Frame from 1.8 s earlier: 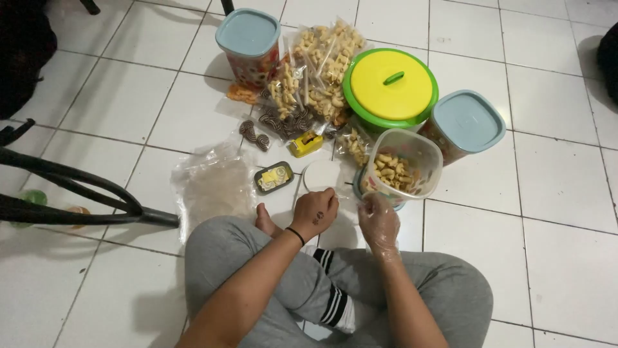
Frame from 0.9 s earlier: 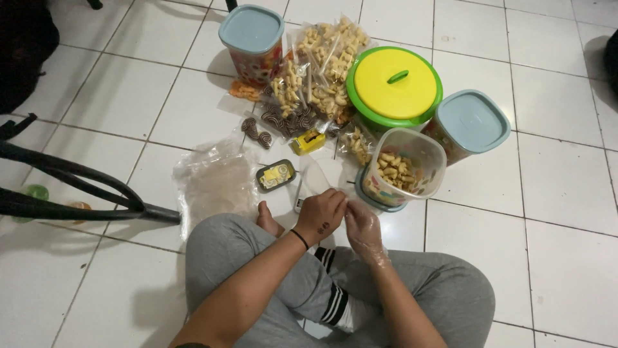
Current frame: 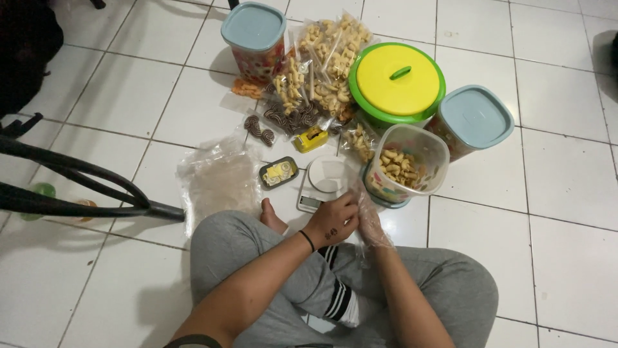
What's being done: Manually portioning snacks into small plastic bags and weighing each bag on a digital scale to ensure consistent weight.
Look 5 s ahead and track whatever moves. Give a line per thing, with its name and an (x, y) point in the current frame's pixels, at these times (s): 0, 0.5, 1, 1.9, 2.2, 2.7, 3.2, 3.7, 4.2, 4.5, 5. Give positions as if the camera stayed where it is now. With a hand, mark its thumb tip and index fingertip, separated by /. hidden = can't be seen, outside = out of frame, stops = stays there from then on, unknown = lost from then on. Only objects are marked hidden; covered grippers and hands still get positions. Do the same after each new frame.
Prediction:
small clear plastic bag: (348, 186) (337, 194) (345, 195) (347, 206) (347, 205) (343, 201) (343, 204) (347, 211) stops
left hand: (356, 210)/(345, 223) (338, 177)/(323, 169) (351, 193)/(349, 193) (355, 218)/(355, 204) (341, 192)/(344, 192) (335, 189)/(339, 194) (334, 193)/(339, 198) (348, 202)/(343, 202) (333, 187)/(342, 191) (336, 185)/(342, 189) (329, 186)/(337, 188)
right hand: (357, 195)/(350, 184) (364, 195)/(356, 185) (374, 194)/(350, 199) (380, 200)/(342, 197) (360, 209)/(354, 191) (353, 207)/(342, 198) (363, 202)/(349, 195) (370, 195)/(338, 203) (350, 220)/(349, 195) (349, 209)/(351, 184) (343, 223)/(350, 186)

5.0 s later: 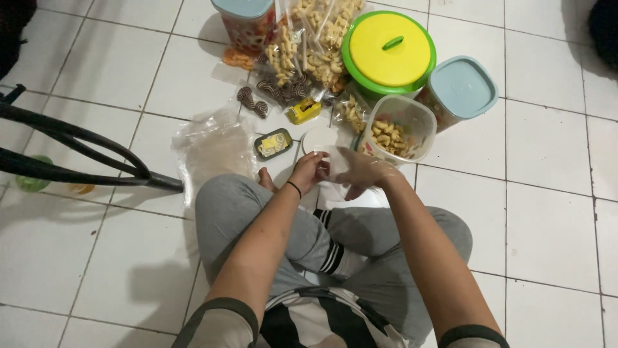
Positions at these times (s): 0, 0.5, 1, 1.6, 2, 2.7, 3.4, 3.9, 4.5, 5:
small clear plastic bag: (340, 172) (340, 171) (339, 171) (340, 169) (341, 156) (324, 145) (321, 155) (333, 150) (337, 158) (327, 160)
open clear patterned snack container: (398, 131) (398, 131) (398, 131) (398, 131) (398, 131) (392, 141) (394, 145) (394, 145) (394, 145) (393, 151)
loose blue container lid: (373, 154) (373, 154) (373, 154) (373, 154) (373, 154) (367, 162) (366, 165) stops
left hand: (319, 153)/(327, 155) (329, 153)/(329, 154) (338, 155)/(333, 160) (322, 157)/(329, 158) (315, 154)/(321, 155) (321, 154)/(323, 152) (299, 157)/(305, 145) (316, 153)/(320, 153) (322, 148)/(320, 156) (315, 154)/(319, 157)
right hand: (333, 185)/(340, 151) (325, 160)/(318, 167) (337, 156)/(322, 154) (323, 164)/(327, 169) (374, 125)/(365, 112) (385, 172)/(381, 163) (336, 139)/(354, 121) (356, 142)/(354, 140) (371, 145)/(374, 142) (366, 174)/(374, 154)

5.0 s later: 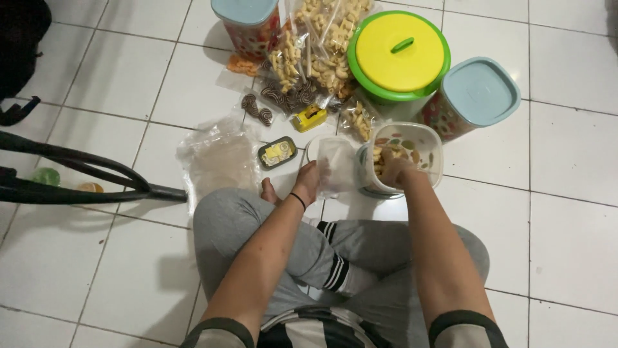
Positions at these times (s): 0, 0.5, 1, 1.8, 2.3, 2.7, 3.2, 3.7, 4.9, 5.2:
small clear plastic bag: (334, 166) (298, 156) (326, 161) (343, 155) (347, 158) (345, 161) (347, 163) (349, 166) (353, 170) (356, 171)
open clear patterned snack container: (403, 158) (400, 159) (400, 157) (400, 157) (400, 154) (399, 160) (397, 161) (394, 160) (394, 170) (394, 170)
handful of yellow snacks: hidden hidden hidden hidden hidden hidden hidden (388, 164) (406, 153) (401, 148)
left hand: (321, 160)/(325, 163) (327, 170)/(326, 173) (321, 173)/(318, 174) (344, 144)/(328, 137) (334, 144)/(337, 143) (336, 143)/(339, 144) (339, 145)/(341, 154) (337, 145)/(340, 157) (342, 147)/(344, 160) (344, 146)/(346, 160)
right hand: (374, 181)/(383, 159) (375, 181)/(380, 170) (375, 150)/(385, 147) (363, 156)/(363, 141) (373, 169)/(382, 150) (375, 179)/(381, 162) (371, 172)/(379, 165) (375, 176)/(382, 163) (396, 159)/(401, 148) (385, 160)/(390, 145)

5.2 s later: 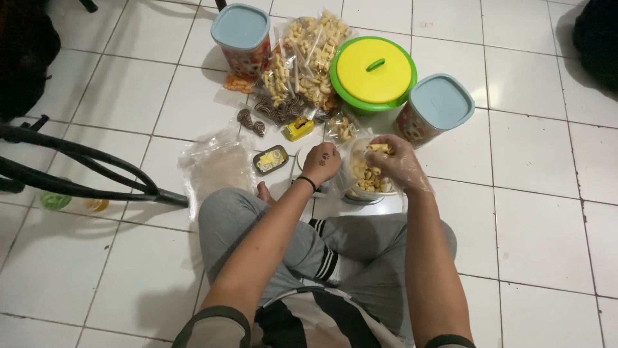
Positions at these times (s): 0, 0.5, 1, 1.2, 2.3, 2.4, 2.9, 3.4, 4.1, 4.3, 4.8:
small clear plastic bag: (343, 172) (345, 173) (344, 172) (344, 170) (338, 171) (338, 172) (336, 171) (333, 169) (333, 165) stops
left hand: (331, 151)/(334, 162) (334, 149)/(340, 159) (334, 150)/(341, 161) (333, 147)/(341, 155) (330, 146)/(337, 146) (330, 146)/(337, 146) (330, 147)/(336, 146) (328, 146)/(334, 145) (325, 143)/(332, 143) stops
right hand: (367, 159)/(371, 147) (345, 169)/(348, 148) (344, 173)/(353, 147) (344, 167)/(355, 143) (376, 153)/(377, 145) (368, 167)/(370, 153) (354, 196)/(369, 166) (358, 179)/(368, 173) (357, 195)/(371, 179) (355, 194)/(371, 178) (364, 193)/(369, 177)

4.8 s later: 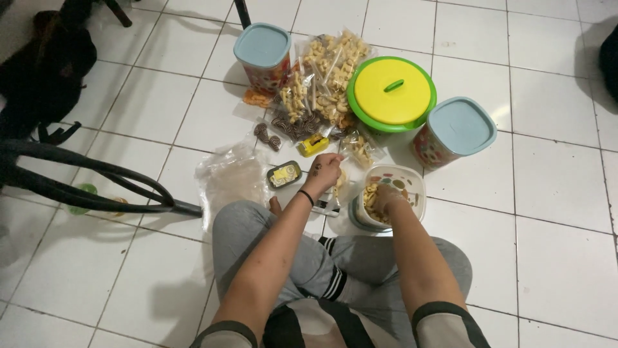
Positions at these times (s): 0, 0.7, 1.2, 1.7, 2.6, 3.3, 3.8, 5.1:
handful of yellow snacks: hidden (398, 165) (372, 159) (359, 167) hidden hidden hidden hidden
left hand: (336, 158)/(342, 158) (341, 156)/(347, 156) (345, 155)/(355, 157) (346, 157)/(352, 158) (319, 146)/(328, 156) (329, 167)/(340, 174) (323, 170)/(332, 177) (321, 168)/(327, 172)
right hand: (375, 209)/(381, 192) (395, 176)/(395, 169) (362, 175)/(365, 163) (362, 183)/(361, 163) (360, 164)/(358, 163) (384, 163)/(383, 167) (362, 213)/(367, 193) (359, 173)/(354, 162)

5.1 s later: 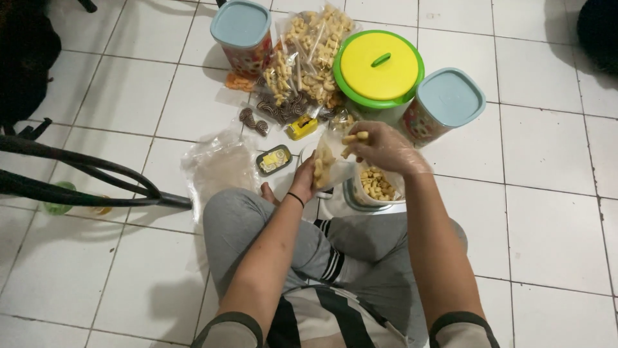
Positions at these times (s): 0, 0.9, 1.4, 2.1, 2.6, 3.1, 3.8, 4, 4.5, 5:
small clear plastic bag: (327, 164) (312, 152) (322, 163) (321, 164) (320, 160) (320, 154) stops
open clear patterned snack container: (380, 177) (380, 177) (380, 177) (380, 177) (380, 177) (396, 165) stops
left hand: (314, 151)/(321, 155) (299, 147)/(309, 149) (303, 168)/(292, 159) (306, 159)/(305, 160) (305, 162)/(303, 158) (303, 154)/(299, 149) (299, 160)/(301, 159) (302, 167)/(301, 161) stops
right hand: (353, 151)/(348, 140) (320, 166)/(357, 119) (330, 153)/(324, 149) (338, 137)/(333, 125) (344, 166)/(352, 142) (356, 166)/(357, 145) (337, 174)/(338, 159) (335, 172)/(335, 164) (322, 159)/(344, 144) (320, 157)/(334, 151)

